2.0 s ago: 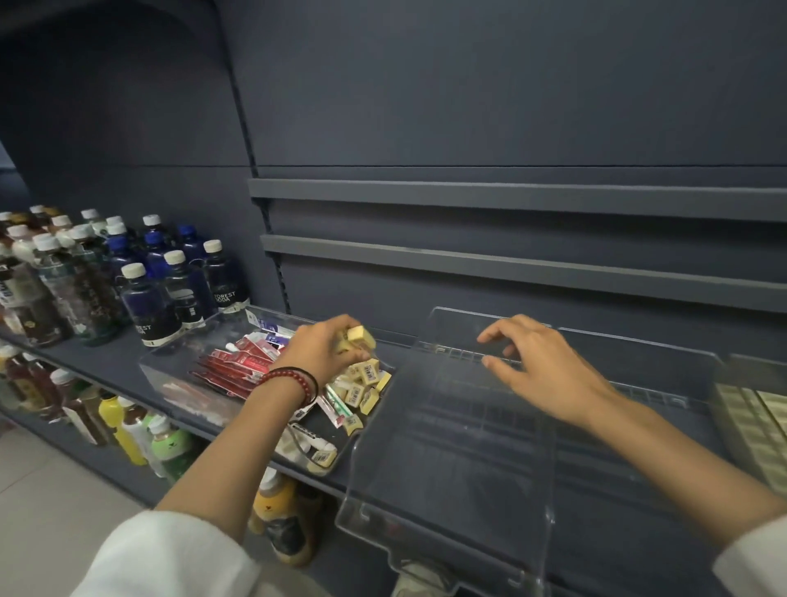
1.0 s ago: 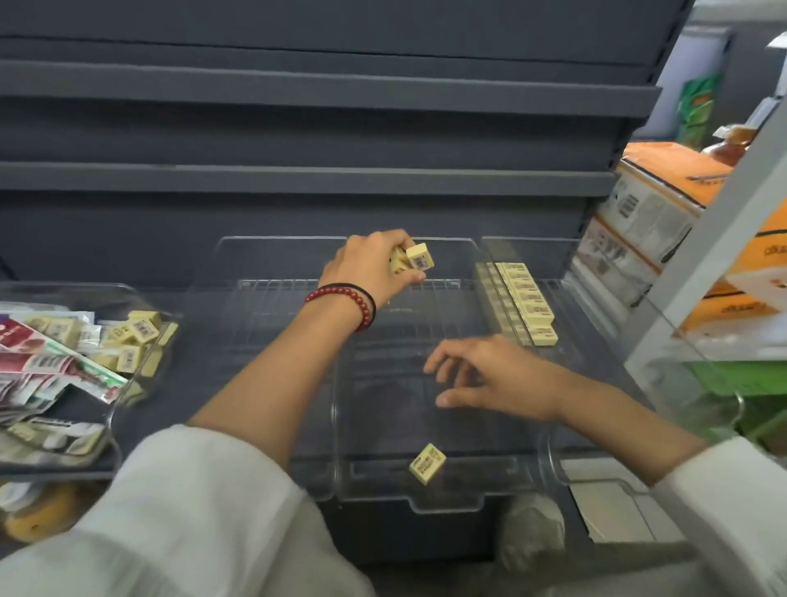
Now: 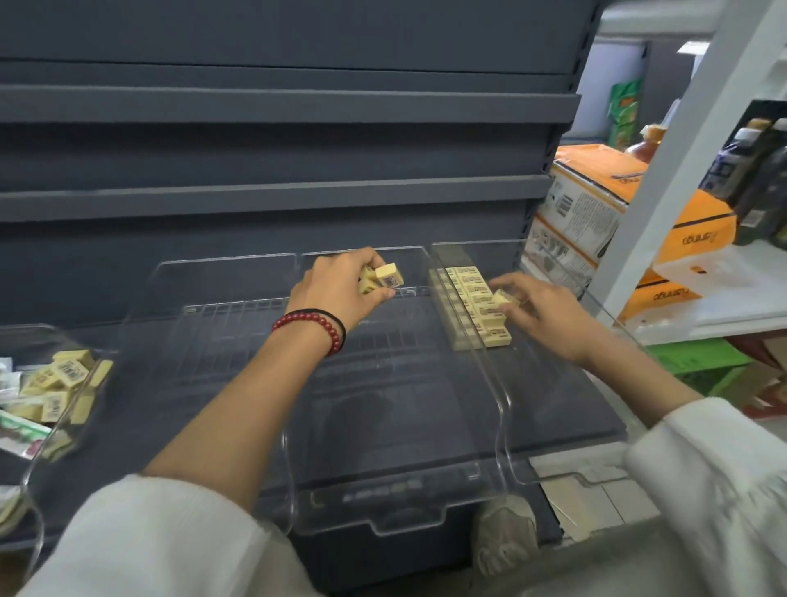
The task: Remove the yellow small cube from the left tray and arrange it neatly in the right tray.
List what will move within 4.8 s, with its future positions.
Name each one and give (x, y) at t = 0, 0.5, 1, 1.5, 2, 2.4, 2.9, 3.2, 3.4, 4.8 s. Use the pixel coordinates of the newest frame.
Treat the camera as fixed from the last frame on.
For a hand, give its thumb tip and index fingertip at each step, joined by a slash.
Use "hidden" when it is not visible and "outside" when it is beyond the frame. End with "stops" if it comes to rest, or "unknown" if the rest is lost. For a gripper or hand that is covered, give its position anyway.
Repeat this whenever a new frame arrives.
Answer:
handful of small yellow cubes: (379, 278) (405, 270) (432, 232) (422, 240) (421, 246) (429, 251) (409, 251) (410, 251) (406, 251) (419, 254)
small yellow cube: (502, 299) (490, 287) (506, 265) (495, 287) (490, 278) (490, 279) hidden hidden hidden (489, 278)
small yellow cube: hidden hidden hidden hidden hidden hidden (422, 245) (451, 227) (478, 266) hidden
left hand: (395, 286)/(385, 271) (422, 277)/(410, 264) (447, 238)/(437, 226) (435, 245)/(427, 233) (435, 253)/(428, 242) (445, 259)/(436, 248) (429, 252)/(419, 239) (426, 251)/(422, 242) (424, 251)/(418, 243) (438, 256)/(433, 247)
right hand: (499, 306)/(490, 286) (476, 309)/(482, 281) (513, 264)/(504, 267) (495, 296)/(496, 284) (492, 286)/(493, 280) (498, 282)/(491, 266) (433, 243)/(430, 233) (451, 236)/(458, 234) (474, 282)/(480, 262) (489, 260)/(490, 248)

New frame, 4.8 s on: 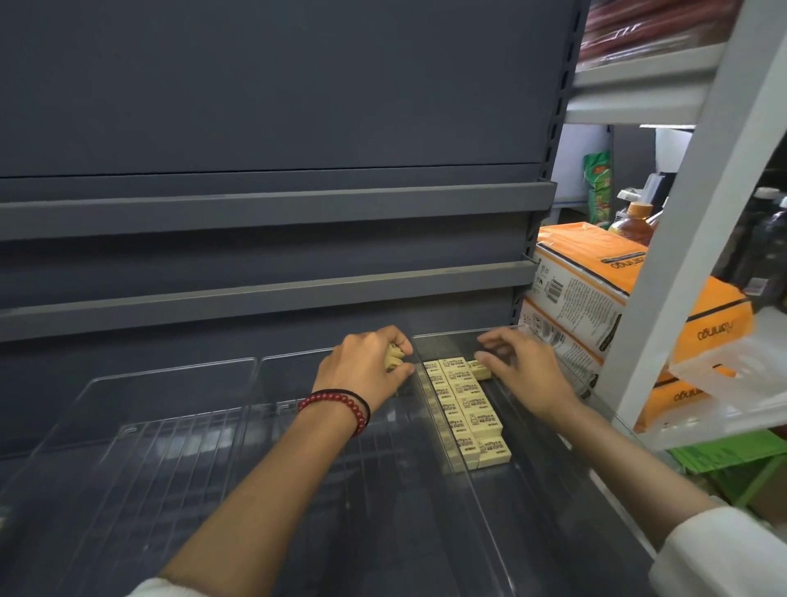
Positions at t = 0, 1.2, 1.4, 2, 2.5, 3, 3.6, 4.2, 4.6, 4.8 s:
handful of small yellow cubes: (393, 357) (400, 368) (394, 368) (370, 359) hidden hidden hidden hidden (304, 469) (303, 471)
small yellow cube: hidden hidden hidden (379, 361) (389, 362) (488, 371) (487, 382) (501, 385) (488, 383) (491, 389)
left hand: (416, 359)/(410, 347) (427, 372)/(420, 367) (423, 373)/(416, 371) (410, 373)/(392, 344) (414, 382)/(388, 341) (407, 354)/(391, 388) (407, 429)/(398, 407) (377, 464)/(348, 436) (351, 489)/(316, 437) unknown
right hand: (477, 355)/(477, 339) (496, 360)/(493, 348) (499, 368)/(494, 357) (466, 347)/(465, 337) (396, 360)/(393, 353) (491, 364)/(485, 360) (505, 391)/(491, 376) (507, 387)/(515, 377) (508, 374)/(495, 369) (501, 387)/(493, 371)

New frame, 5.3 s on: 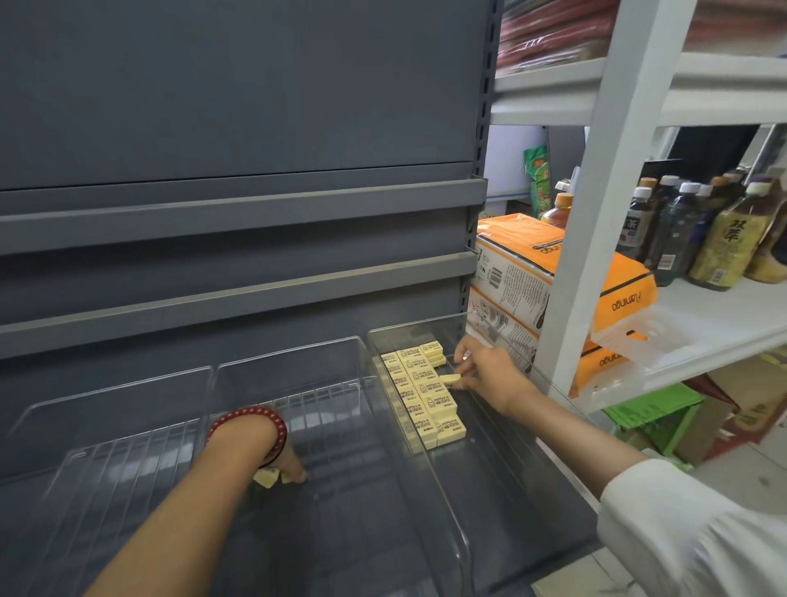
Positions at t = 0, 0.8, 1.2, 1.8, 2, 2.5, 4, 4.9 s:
handful of small yellow cubes: (266, 476) (317, 421) (332, 380) (331, 352) (338, 346) (338, 362) hidden (332, 399)
small yellow cube: (285, 478) (339, 396) (354, 369) (356, 344) (364, 339) (430, 340) hidden hidden
small yellow cube: hidden hidden hidden hidden hidden hidden (327, 378) (433, 368)
left hand: (301, 478)/(268, 474) (344, 402)/(325, 401) (361, 374)/(343, 379) (366, 348)/(354, 341) (373, 341)/(362, 329) (367, 380)/(355, 352) (336, 328)/(330, 321) (336, 334)/(344, 375)
right hand: (459, 382)/(457, 368) (455, 378)/(446, 344) (444, 363)/(439, 350) (373, 349)/(369, 342) (374, 343)/(370, 338) (433, 345)/(440, 333) (334, 362)/(333, 349) (419, 384)/(412, 379)

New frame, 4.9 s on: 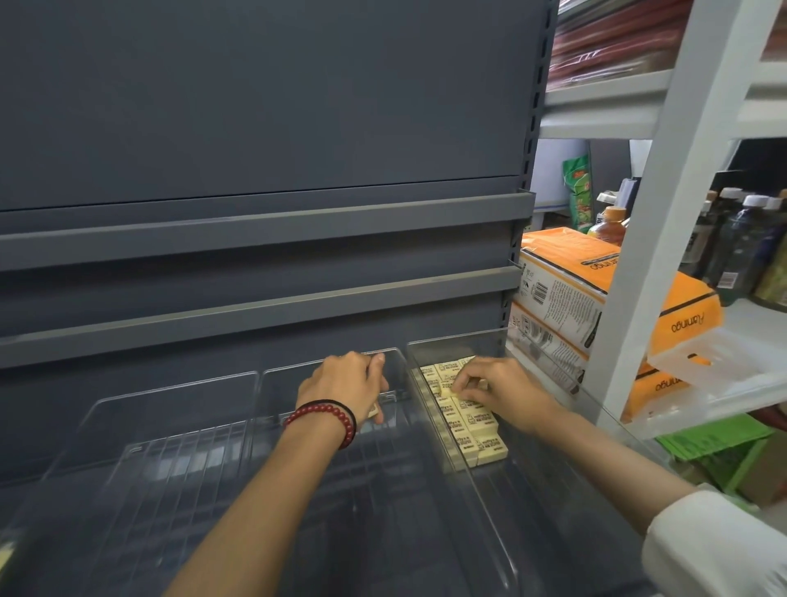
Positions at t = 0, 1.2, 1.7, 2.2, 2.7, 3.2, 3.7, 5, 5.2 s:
small yellow cube: hidden (390, 385) (382, 371) (383, 356) (385, 353) (389, 362) (484, 366) hidden hidden
left hand: (379, 345)/(384, 386) (389, 344)/(382, 396) (396, 370)/(385, 365) (383, 351)/(376, 356) (394, 356)/(370, 351) (396, 371)/(384, 352) (370, 384)/(387, 366) (418, 362)/(405, 357) (409, 348)/(399, 344)
right hand: (458, 399)/(451, 394) (454, 403)/(466, 382) (485, 370)/(491, 363) (460, 357)/(465, 345) (390, 359)/(382, 337) (401, 364)/(390, 345) (500, 373)/(488, 360) (430, 357)/(425, 343) (409, 363)/(402, 347)

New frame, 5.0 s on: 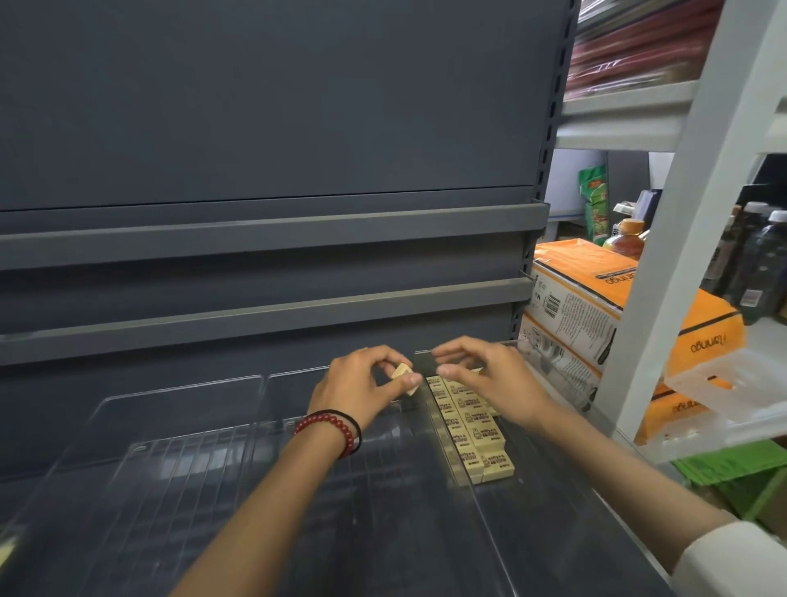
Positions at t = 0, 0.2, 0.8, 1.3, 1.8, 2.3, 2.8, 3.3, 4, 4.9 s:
small yellow cube: (405, 375) (405, 366) (460, 393) (472, 410) (458, 411) (501, 384) (493, 402) (493, 403) (493, 405) hidden
small yellow cube: hidden hidden hidden hidden (389, 393) (395, 389) (404, 394) (404, 380) (497, 382) hidden
left hand: (423, 373)/(411, 368) (415, 359)/(406, 354) (393, 419)/(415, 380) (394, 360)/(409, 381) (425, 403)/(412, 396) (402, 401)/(414, 378) (415, 408)/(407, 389) (414, 390)/(400, 368) (385, 369)/(381, 371) (367, 391)/(366, 392)
right hand: (436, 369)/(431, 353) (415, 374)/(408, 357) (469, 384)/(465, 374) (467, 412)/(459, 388) (456, 421)/(445, 403) (501, 394)/(495, 375) (491, 410)/(498, 380) (444, 369)/(440, 339) (502, 389)/(498, 382) (459, 373)/(463, 357)

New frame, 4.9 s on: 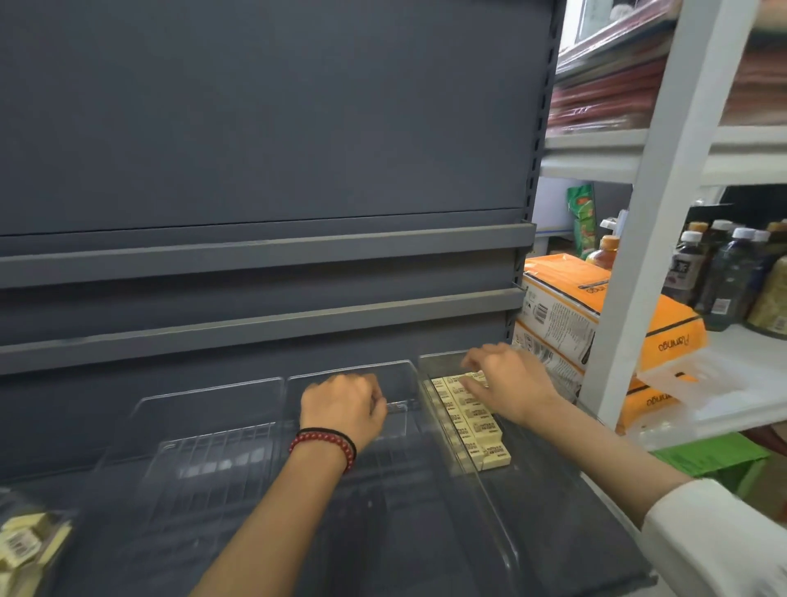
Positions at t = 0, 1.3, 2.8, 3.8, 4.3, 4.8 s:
handful of small yellow cubes: hidden outside (58, 466) (400, 427) (385, 430) (394, 434)
small yellow cube: hidden hidden hidden (505, 442) (507, 453) (514, 471)
left hand: (380, 388)/(378, 389) outside (104, 456)/(54, 455) (415, 424)/(409, 422) (400, 426)/(395, 426) (408, 430)/(403, 429)
right hand: (460, 372)/(463, 358) (75, 514)/(81, 492) (143, 454)/(155, 441) (504, 459)/(503, 436) (509, 474)/(504, 443) (512, 491)/(510, 460)

